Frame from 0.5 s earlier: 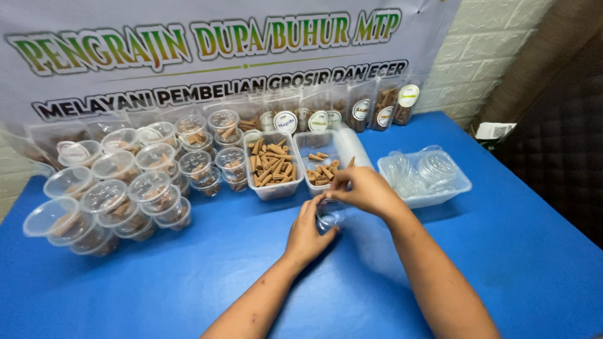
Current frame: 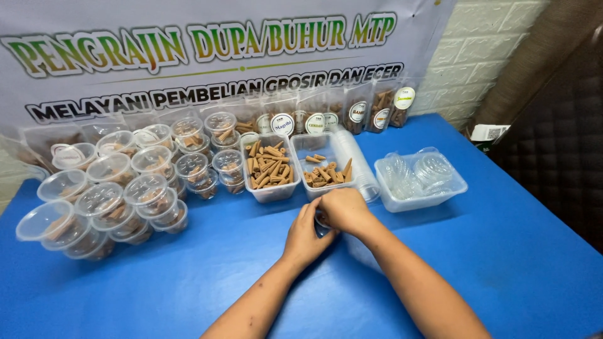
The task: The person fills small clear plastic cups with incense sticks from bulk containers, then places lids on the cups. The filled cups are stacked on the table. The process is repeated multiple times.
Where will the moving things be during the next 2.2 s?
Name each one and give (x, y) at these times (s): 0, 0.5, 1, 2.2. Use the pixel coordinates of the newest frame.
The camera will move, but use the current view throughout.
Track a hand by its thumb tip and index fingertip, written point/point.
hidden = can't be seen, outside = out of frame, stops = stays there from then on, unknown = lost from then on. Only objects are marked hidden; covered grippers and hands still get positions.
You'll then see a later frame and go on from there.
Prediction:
brown incense cone: hidden hidden (327, 176) (325, 210)
right hand: (323, 216)/(329, 211) (327, 199)/(334, 197) (333, 181)/(336, 181) (329, 211)/(332, 206)

